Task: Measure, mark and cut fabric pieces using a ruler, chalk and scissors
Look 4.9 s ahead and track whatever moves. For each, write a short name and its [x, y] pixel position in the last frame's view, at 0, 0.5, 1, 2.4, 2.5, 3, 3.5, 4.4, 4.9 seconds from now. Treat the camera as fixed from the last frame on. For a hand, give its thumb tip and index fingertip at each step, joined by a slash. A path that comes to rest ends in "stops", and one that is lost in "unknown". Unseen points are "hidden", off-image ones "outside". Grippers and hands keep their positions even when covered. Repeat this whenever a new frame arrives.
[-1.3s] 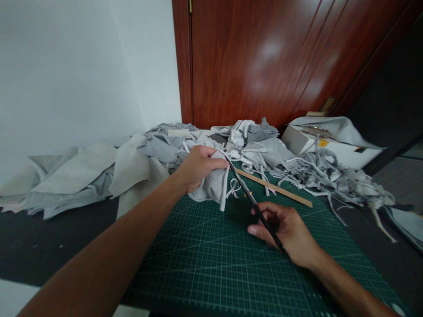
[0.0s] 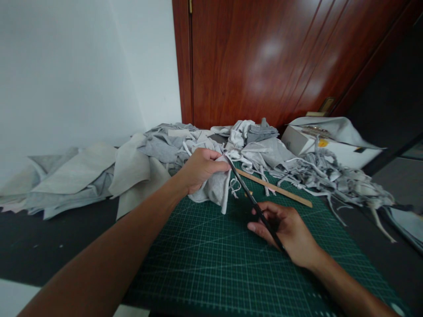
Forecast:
black tailor scissors: [254, 203] [254, 204] [254, 204] [298, 151] [302, 151] [276, 169] [266, 175] [291, 169] [302, 172]
small light grey fabric piece: [215, 187] [216, 188] [217, 192] [257, 185] [255, 174] [254, 197] [248, 203] [269, 189] [277, 189]
left hand: [232, 169]/[230, 169] [232, 171]/[229, 172] [234, 177]/[230, 178] [255, 194]/[252, 187] [249, 177]/[247, 173] [249, 178]/[256, 173] [253, 181]/[260, 175] [269, 202]/[267, 213] [289, 181]/[283, 192]
right hand: [246, 230]/[253, 222] [246, 231]/[252, 220] [246, 232]/[252, 220] [276, 161]/[283, 160] [281, 161]/[286, 160] [270, 180]/[269, 181] [260, 196]/[260, 190] [275, 177]/[281, 180] [287, 187]/[292, 190]

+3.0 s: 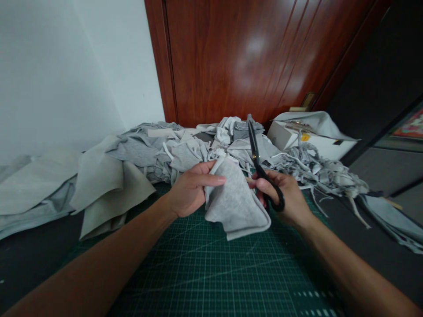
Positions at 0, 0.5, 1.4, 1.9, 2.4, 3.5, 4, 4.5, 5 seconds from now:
black tailor scissors: [259, 169] [248, 176] [273, 168] [283, 171] [297, 171] [266, 164] [263, 170] [268, 172] [265, 174]
small light grey fabric piece: [236, 201] [230, 209] [253, 191] [258, 192] [267, 187] [246, 184] [243, 189] [245, 191] [242, 187]
left hand: [228, 182]/[237, 175] [232, 186]/[241, 178] [252, 205]/[251, 217] [270, 182]/[266, 193] [278, 202]/[268, 178] [263, 201]/[258, 178] [264, 208]/[261, 190] [264, 212]/[263, 192] [262, 201]/[261, 184]
right hand: [252, 181]/[253, 181] [242, 201]/[243, 192] [258, 177]/[264, 179] [269, 189]/[275, 190] [281, 181]/[283, 180] [252, 184]/[258, 173] [251, 194]/[256, 184] [253, 193]/[259, 181] [255, 185]/[257, 189]

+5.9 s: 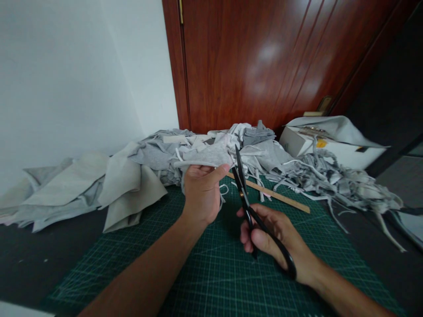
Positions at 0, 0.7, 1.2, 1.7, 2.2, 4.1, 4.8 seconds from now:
small light grey fabric piece: [208, 155] [203, 150] [201, 153] [195, 150] [208, 155] [196, 157] [196, 157]
left hand: [238, 165]/[215, 137] [235, 163]/[212, 136] [232, 165]/[209, 140] [227, 158]/[202, 135] [236, 170]/[221, 149] [231, 175]/[222, 170] [232, 176]/[224, 171]
right hand: [246, 238]/[241, 222] [244, 247]/[238, 226] [242, 244]/[237, 226] [240, 246]/[236, 230] [241, 236]/[240, 222] stops

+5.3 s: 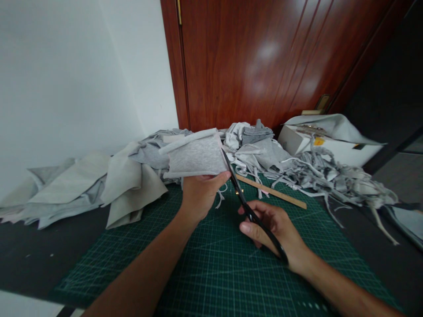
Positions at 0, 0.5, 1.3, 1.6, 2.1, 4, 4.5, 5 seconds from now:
small light grey fabric piece: [198, 156] [203, 158] [200, 156] [199, 157] [200, 156] [207, 159] stops

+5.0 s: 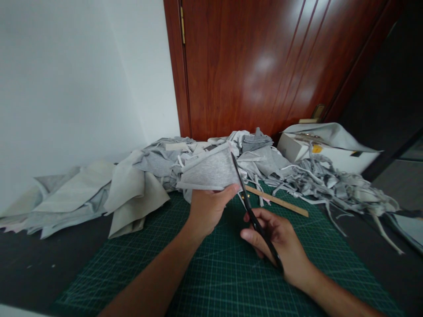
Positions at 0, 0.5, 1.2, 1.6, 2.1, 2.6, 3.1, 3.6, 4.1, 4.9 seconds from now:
small light grey fabric piece: [212, 170] [213, 170] [213, 170] [215, 171] [215, 172] [215, 172] [225, 174] [221, 185] [216, 188] [211, 182]

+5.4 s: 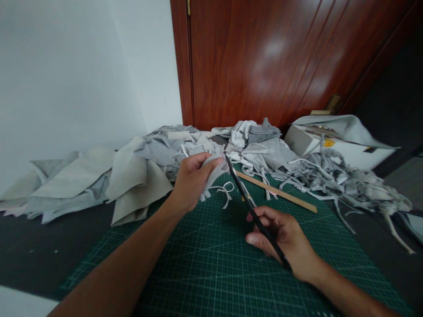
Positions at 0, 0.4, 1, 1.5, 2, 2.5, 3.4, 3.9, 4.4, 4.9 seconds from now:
small light grey fabric piece: [214, 171] [214, 172] [217, 175] [218, 178] [219, 183] [210, 178] [213, 182] [212, 183] [214, 186] [213, 187]
left hand: [226, 161]/[220, 169] [221, 161]/[219, 176] [226, 167]/[219, 176] [229, 171]/[221, 180] [229, 175]/[218, 165] [222, 166]/[215, 159] [225, 172]/[213, 163] [225, 169]/[218, 169] [224, 171]/[217, 172] [224, 174]/[218, 176]
right hand: [241, 243]/[248, 228] [243, 248]/[247, 226] [244, 251]/[247, 227] [243, 249]/[248, 228] [241, 243]/[249, 228] [241, 243]/[249, 229] [239, 247]/[247, 231] [239, 248]/[248, 231] [240, 252]/[247, 232] [239, 252]/[246, 233]

